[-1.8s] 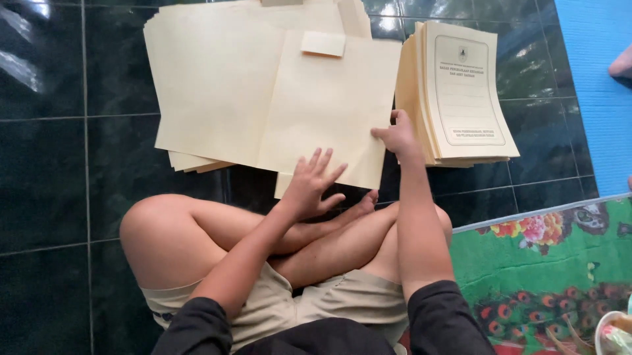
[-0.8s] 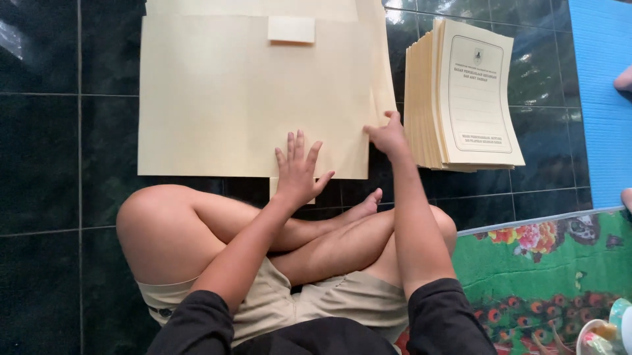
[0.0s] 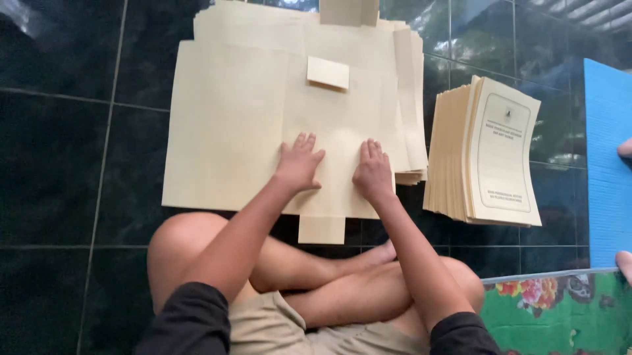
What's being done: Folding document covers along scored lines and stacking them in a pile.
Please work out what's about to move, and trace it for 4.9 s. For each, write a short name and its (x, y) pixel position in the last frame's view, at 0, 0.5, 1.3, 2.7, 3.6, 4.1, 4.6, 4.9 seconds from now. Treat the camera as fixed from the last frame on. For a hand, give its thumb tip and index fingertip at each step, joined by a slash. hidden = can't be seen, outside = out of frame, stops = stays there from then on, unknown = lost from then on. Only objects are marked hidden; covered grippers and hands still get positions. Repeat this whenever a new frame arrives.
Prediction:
cream printed document folder: (282, 130) (293, 147) (293, 153) (266, 137) (280, 90) (283, 89) stops
left hand: (318, 187)/(322, 154) (315, 163)/(322, 158) (304, 158)/(294, 116) (290, 208)/(292, 152) (302, 177)/(310, 163) (288, 177)/(309, 153) (284, 171)/(304, 153) (296, 171)/(307, 151)
right hand: (366, 169)/(364, 143) (311, 109)/(326, 93) (299, 97)/(307, 70) (322, 168)/(349, 150) (410, 177)/(407, 167) (407, 175)/(403, 166) (394, 171)/(403, 167) (384, 169)/(402, 158)

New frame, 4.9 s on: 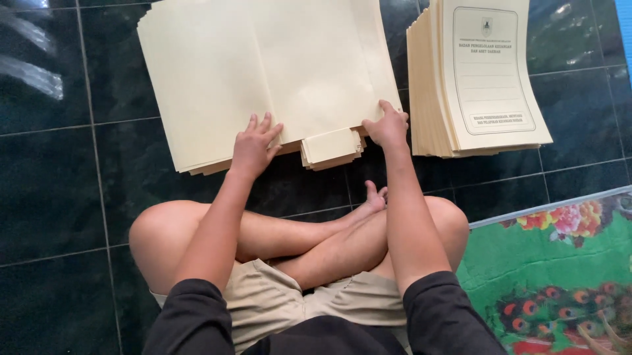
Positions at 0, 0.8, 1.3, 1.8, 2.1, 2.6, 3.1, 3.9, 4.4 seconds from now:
cream printed document folder: (269, 71) (245, 79) stops
cream printed document folder: (490, 71) (490, 71) (490, 71) (506, 80) (449, 102) (318, 76) (294, 72) (304, 78) (328, 90)
left hand: (277, 148)/(281, 126) (316, 136)/(326, 124) (493, 128)/(469, 147) (474, 135)/(460, 148) (405, 141)/(408, 129) (276, 160)/(278, 140) (261, 166)/(261, 149) (262, 170)/(254, 149) (300, 186)/(278, 154)
right hand: (364, 120)/(382, 102) (413, 114)/(424, 99) (532, 114)/(530, 114) (528, 110)/(525, 110) (497, 107)/(499, 111) (373, 121)/(399, 97) (342, 132)/(350, 109) (341, 142)/(351, 124) (333, 146)/(349, 118)

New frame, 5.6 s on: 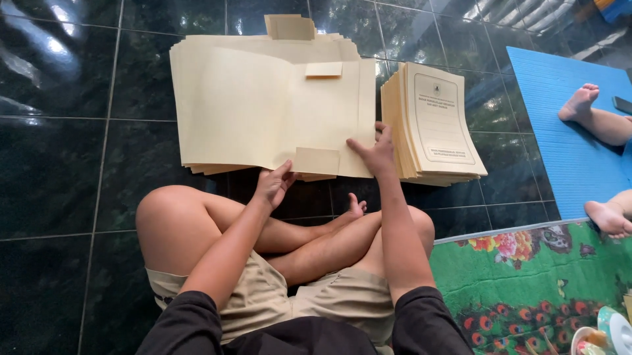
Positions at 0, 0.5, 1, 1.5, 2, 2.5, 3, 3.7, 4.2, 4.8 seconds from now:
cream printed document folder: (284, 113) (273, 113) (277, 113) (274, 110) (272, 99) (251, 83) (253, 92) (248, 94) (268, 101) (255, 111)
left hand: (289, 162)/(283, 158) (303, 167)/(313, 192) (333, 183)/(333, 169) (333, 171)/(344, 161) (346, 174)/(352, 162) (326, 141)/(335, 127) (330, 139)/(323, 115) (320, 149)/(325, 116) (330, 188)/(352, 161) (326, 169)/(321, 132)
right hand: (348, 142)/(376, 125) (365, 140)/(369, 136) (358, 137)/(359, 127) (357, 132)/(353, 118) (370, 95)/(369, 89) (338, 108)/(336, 100) (353, 113)/(354, 104) (337, 124)/(332, 118) (375, 87)/(366, 87) (335, 117)/(343, 104)

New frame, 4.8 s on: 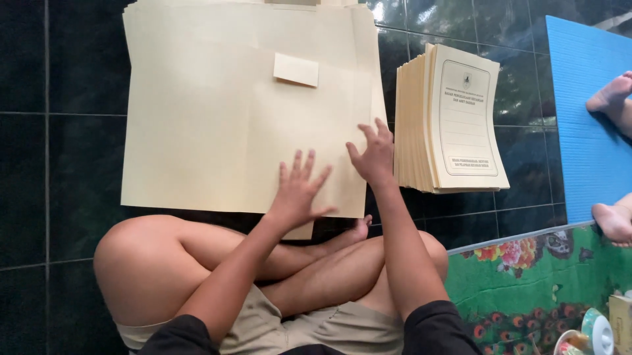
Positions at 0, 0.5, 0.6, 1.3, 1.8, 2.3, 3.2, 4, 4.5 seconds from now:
cream printed document folder: (251, 133) (259, 143) (261, 143) (263, 145) (266, 135) (254, 134) (266, 108) (252, 102) (252, 102)
cream printed document folder: (467, 118) (467, 118) (467, 118) (467, 118) (467, 118) (467, 118) (467, 118) (467, 118) (466, 150)
left hand: (333, 212)/(331, 167) (313, 190)/(298, 157) (314, 190)/(299, 158) (322, 200)/(301, 161) (324, 199)/(302, 159) (296, 201)/(295, 181) (280, 193)/(275, 186) (418, 207)/(416, 205) (480, 201)/(458, 213)
right hand: (348, 145)/(358, 128) (276, 127)/(293, 104) (274, 115)/(293, 98) (269, 80)/(288, 65) (328, 111)/(344, 102) (346, 200)/(364, 170) (382, 185)/(387, 169) (482, 191)/(483, 182) (533, 201)/(527, 195)

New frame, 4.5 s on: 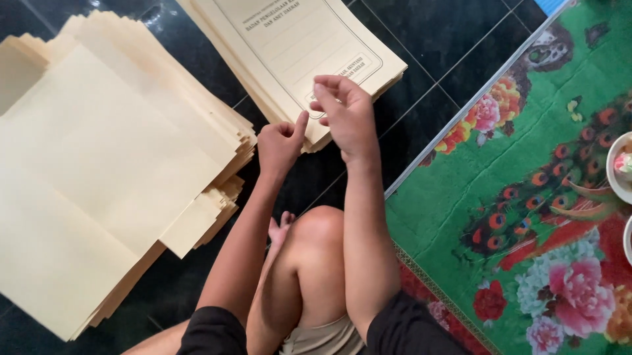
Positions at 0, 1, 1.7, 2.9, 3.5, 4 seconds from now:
cream printed document folder: (301, 44) (219, 112) (149, 136) (149, 169) (109, 193) (116, 198)
left hand: (305, 116)/(301, 143) (175, 212)/(180, 196) (114, 281)/(116, 268) (163, 278)/(118, 252) (88, 295)/(146, 274) (97, 281)/(147, 260)
right hand: (317, 88)/(315, 81) (243, 130)/(249, 119) (163, 207)/(182, 157) (97, 276)/(92, 267) (154, 265)/(149, 237) (171, 297)/(172, 283)

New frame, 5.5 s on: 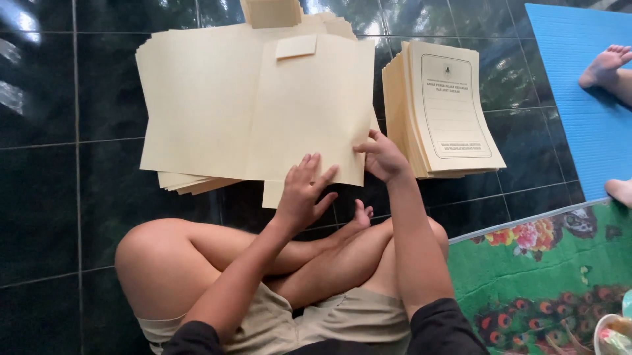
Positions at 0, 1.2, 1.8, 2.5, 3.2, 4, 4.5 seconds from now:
cream printed document folder: (259, 110) (274, 121) (262, 121) (270, 137) (266, 135) (265, 142) (267, 144)
left hand: (337, 194)/(337, 166) (337, 208)/(358, 201) (342, 211)/(356, 173) (319, 200)/(317, 163) (313, 199)/(318, 165) (304, 190)/(299, 160) (304, 195)/(300, 167)
right hand: (353, 148)/(358, 130) (381, 115)/(379, 104) (357, 135)/(376, 115) (322, 144)/(325, 126) (292, 110)/(309, 91) (288, 107)/(298, 74) (285, 102)/(302, 76)

